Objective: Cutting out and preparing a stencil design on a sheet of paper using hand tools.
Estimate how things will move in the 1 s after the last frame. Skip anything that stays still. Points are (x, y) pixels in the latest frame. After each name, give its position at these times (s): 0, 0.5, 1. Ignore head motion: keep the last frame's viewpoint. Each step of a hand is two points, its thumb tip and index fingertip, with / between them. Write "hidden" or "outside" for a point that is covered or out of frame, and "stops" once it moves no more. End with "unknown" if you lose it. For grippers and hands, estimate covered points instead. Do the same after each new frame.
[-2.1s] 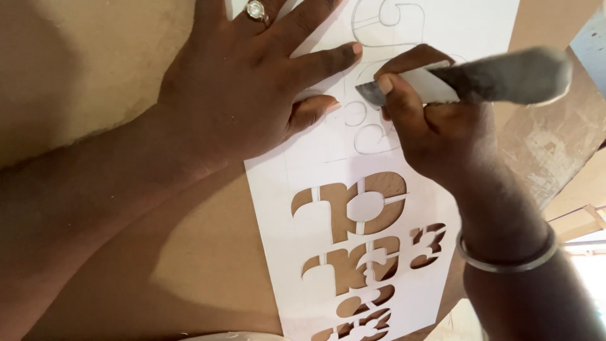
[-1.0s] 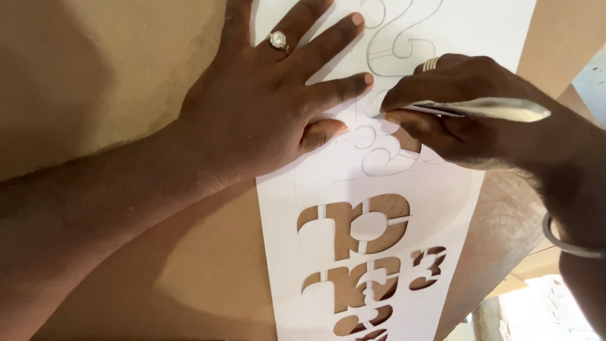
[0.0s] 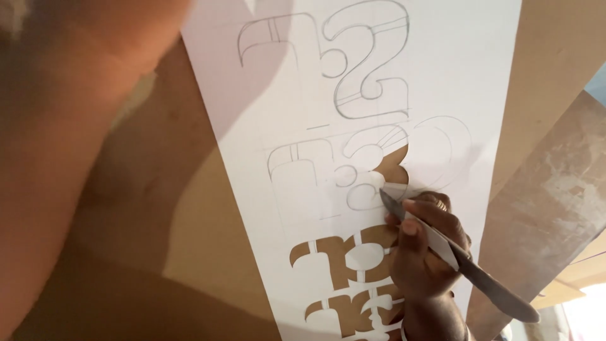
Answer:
metal craft knife with taped grip: (460, 258) (468, 251) (473, 262)
white paper stencil sheet: (350, 161) (334, 156) (330, 174)
right hand: (415, 214)/(413, 203) (425, 227)/(420, 204) (449, 235)/(445, 196)

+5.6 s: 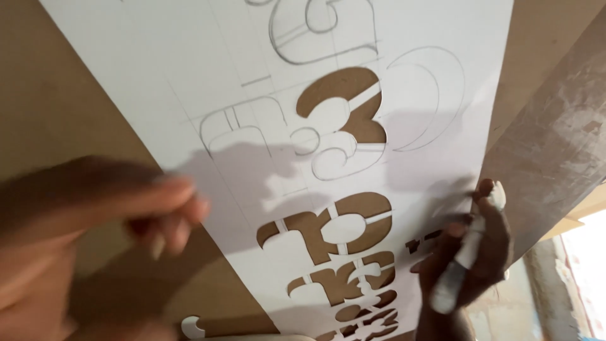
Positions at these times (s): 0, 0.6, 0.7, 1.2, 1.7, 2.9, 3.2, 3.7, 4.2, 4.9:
metal craft knife with taped grip: (469, 250) (526, 241) (547, 245) (561, 255) (528, 90) (525, 69) (541, 62) (558, 26) (508, 102) (391, 171)
white paper stencil sheet: (327, 152) (348, 108) (353, 105) (420, 103) outside stops
left hand: (199, 280)/(184, 174) (239, 192)/(232, 119) (239, 185)/(221, 99) (302, 178)/(320, 76) (314, 149)/(340, 43) (316, 136)/(343, 35) (313, 137)/(341, 38) (316, 138)/(347, 35) (320, 142)/(340, 45) (300, 167)/(299, 154)
right hand: (458, 236)/(467, 223) (514, 204)/(519, 184) (526, 205)/(530, 186) (564, 256)/(525, 199) (437, 49)/(439, 51) (435, 30)/(425, 49) (474, 12)/(456, 35) outside/(467, 3) (432, 58)/(430, 62) (423, 183)/(369, 121)

